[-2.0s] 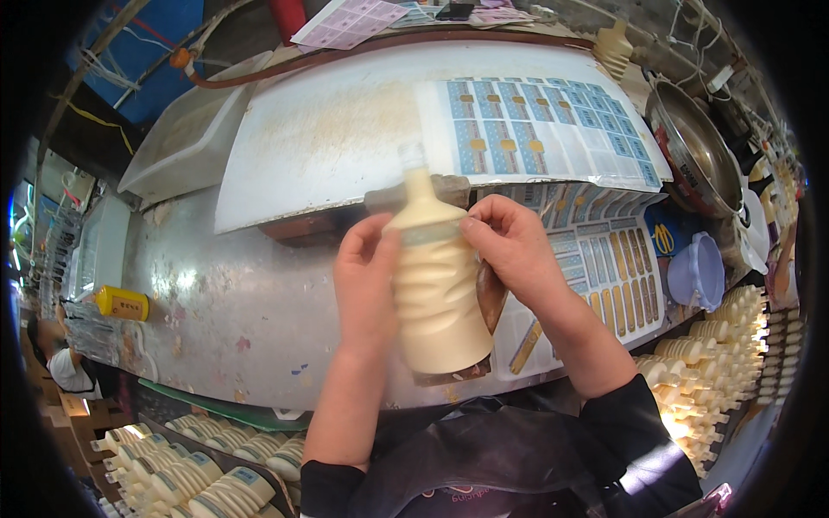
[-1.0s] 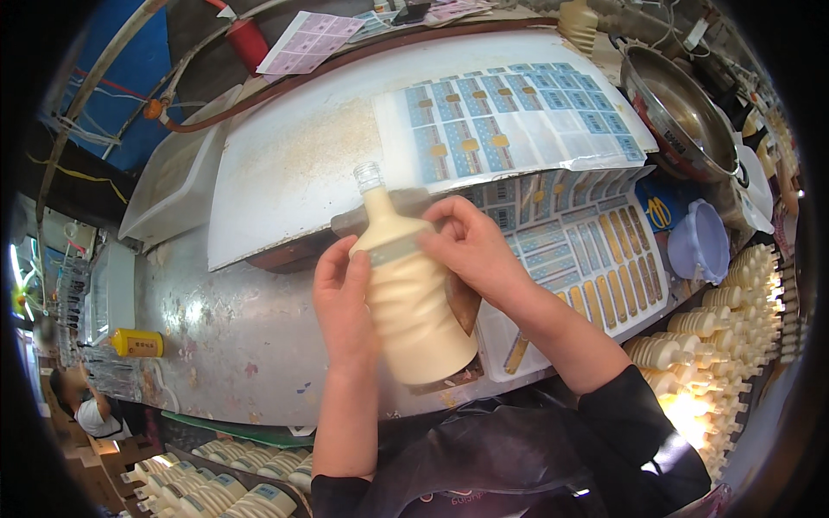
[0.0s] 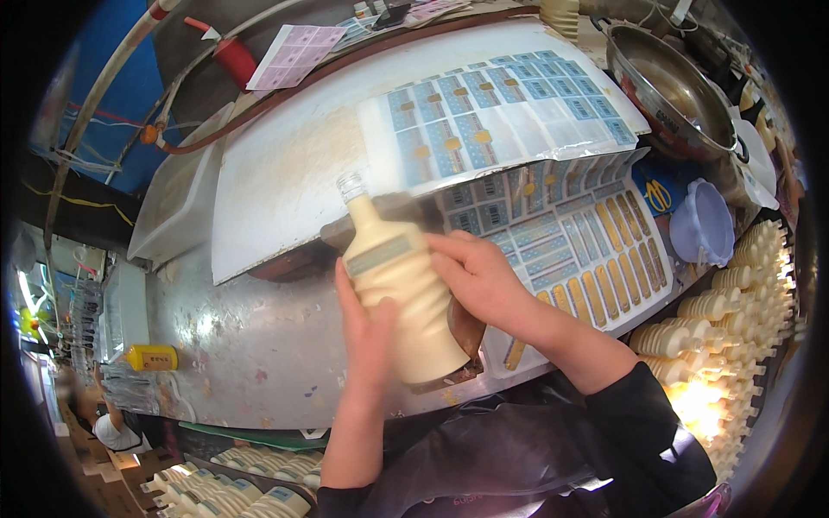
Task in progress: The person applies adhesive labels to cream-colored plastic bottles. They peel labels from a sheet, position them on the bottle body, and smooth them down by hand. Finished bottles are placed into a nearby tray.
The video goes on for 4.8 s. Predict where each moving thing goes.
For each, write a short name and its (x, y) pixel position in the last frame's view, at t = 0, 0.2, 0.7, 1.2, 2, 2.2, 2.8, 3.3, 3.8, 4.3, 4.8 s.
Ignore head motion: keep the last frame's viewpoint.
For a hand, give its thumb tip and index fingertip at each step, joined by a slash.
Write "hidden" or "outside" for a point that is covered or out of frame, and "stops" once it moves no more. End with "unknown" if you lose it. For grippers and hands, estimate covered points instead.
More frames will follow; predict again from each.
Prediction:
brown scraper card: (466, 328) (462, 341) (455, 304) (455, 304) (477, 321) (480, 312) (473, 286) (470, 287) (482, 286) (472, 293) (467, 299)
narrow blue-grey strip label: (378, 254) (375, 257) (380, 255) (381, 254) (389, 251) (396, 249) (396, 248) (398, 248) (403, 244) (389, 251) (386, 254)
left hand: (388, 295)/(348, 257) (384, 298)/(362, 249) (344, 267)/(346, 253) (348, 266)/(346, 251) (404, 299)/(357, 263) (416, 295)/(359, 262) (355, 257)/(354, 246) (359, 257)/(356, 247) (386, 288)/(361, 257) (351, 268)/(346, 251) (354, 268)/(343, 253)
right hand: (436, 259)/(417, 237) (436, 268)/(421, 241) (401, 242)/(418, 227) (405, 241)/(417, 228) (445, 255)/(427, 234) (448, 253)/(432, 232) (420, 227)/(427, 225) (419, 225)/(423, 224) (435, 226)/(423, 226) (418, 231)/(414, 226) (413, 236)/(410, 228)

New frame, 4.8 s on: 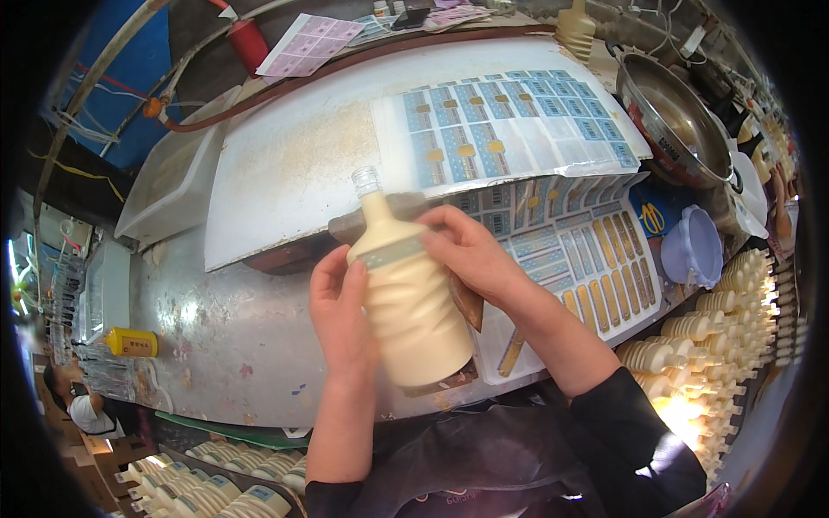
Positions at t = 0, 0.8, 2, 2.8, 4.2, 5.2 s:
brown scraper card: (468, 303) hidden (397, 209) (446, 286) (422, 193) (407, 201)
left hand: (358, 264)/(347, 247) (345, 260)/(358, 245) (380, 246)/(362, 244) (393, 250)/(358, 238) (416, 314)/(366, 268) (400, 260)/(367, 246)
right hand: (420, 237)/(415, 229) (395, 305)/(371, 287) (414, 204)/(410, 167) (409, 233)/(415, 235) (433, 196)/(433, 156) (419, 198)/(413, 159)

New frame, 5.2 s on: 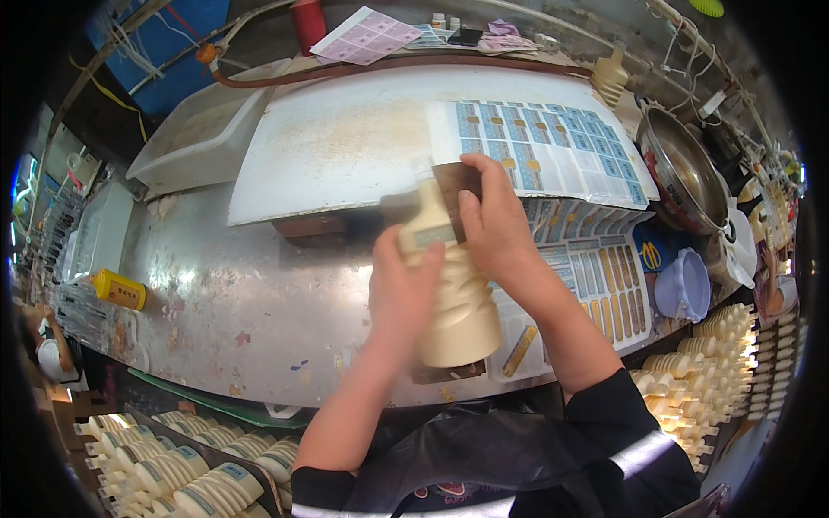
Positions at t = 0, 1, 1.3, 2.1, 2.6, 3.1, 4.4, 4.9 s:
cream ribbed bottle: (448, 277) (434, 270) (431, 278) (434, 274) stops
brown scraper card: (455, 194) (515, 243) (530, 255) (618, 258) (582, 310) (517, 383) (499, 379) (497, 379)
left hand: (436, 247)/(401, 232) (412, 285)/(394, 256) (425, 334)/(393, 289) (429, 343)/(390, 302) (422, 334)/(399, 296) (426, 330)/(398, 298) (433, 341)/(399, 298) (440, 342)/(400, 298)
right hand: (466, 194)/(467, 159) (382, 285)/(381, 276) (537, 209)/(531, 210) (618, 216)/(618, 211) (484, 356)/(473, 349) (495, 350)/(495, 325) (466, 334)/(484, 292) (463, 336)/(486, 291)

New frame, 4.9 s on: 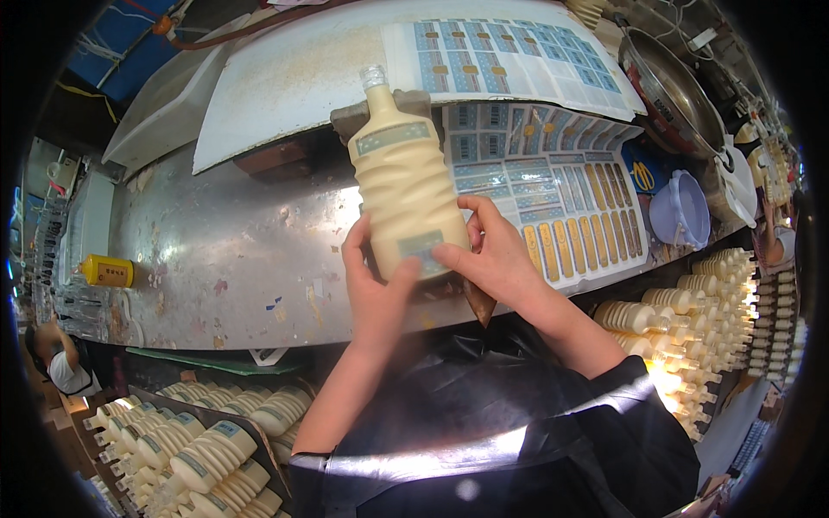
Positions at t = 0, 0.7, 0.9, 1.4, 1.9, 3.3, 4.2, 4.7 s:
brown scraper card: (479, 300) (429, 242) (421, 247) (453, 231) (427, 292) (463, 226) (412, 135) (462, 132)
narrow blue-grey strip label: (391, 137) (392, 137) (395, 137) (394, 138) (393, 136) (396, 137) (376, 147) (398, 147)
left hand: (412, 260)/(367, 217) (421, 262)/(363, 217) (394, 257)/(369, 223) (409, 241)/(363, 212) (396, 235)/(366, 213) (392, 232)/(364, 214) (343, 147)/(347, 144) (349, 143)/(363, 139)
right hand: (436, 252)/(460, 204) (446, 242)/(442, 210) (445, 278)/(431, 263) (461, 244)/(465, 212) (458, 298)/(450, 296) (474, 229)/(475, 200) (426, 132)/(424, 100) (460, 143)/(463, 115)

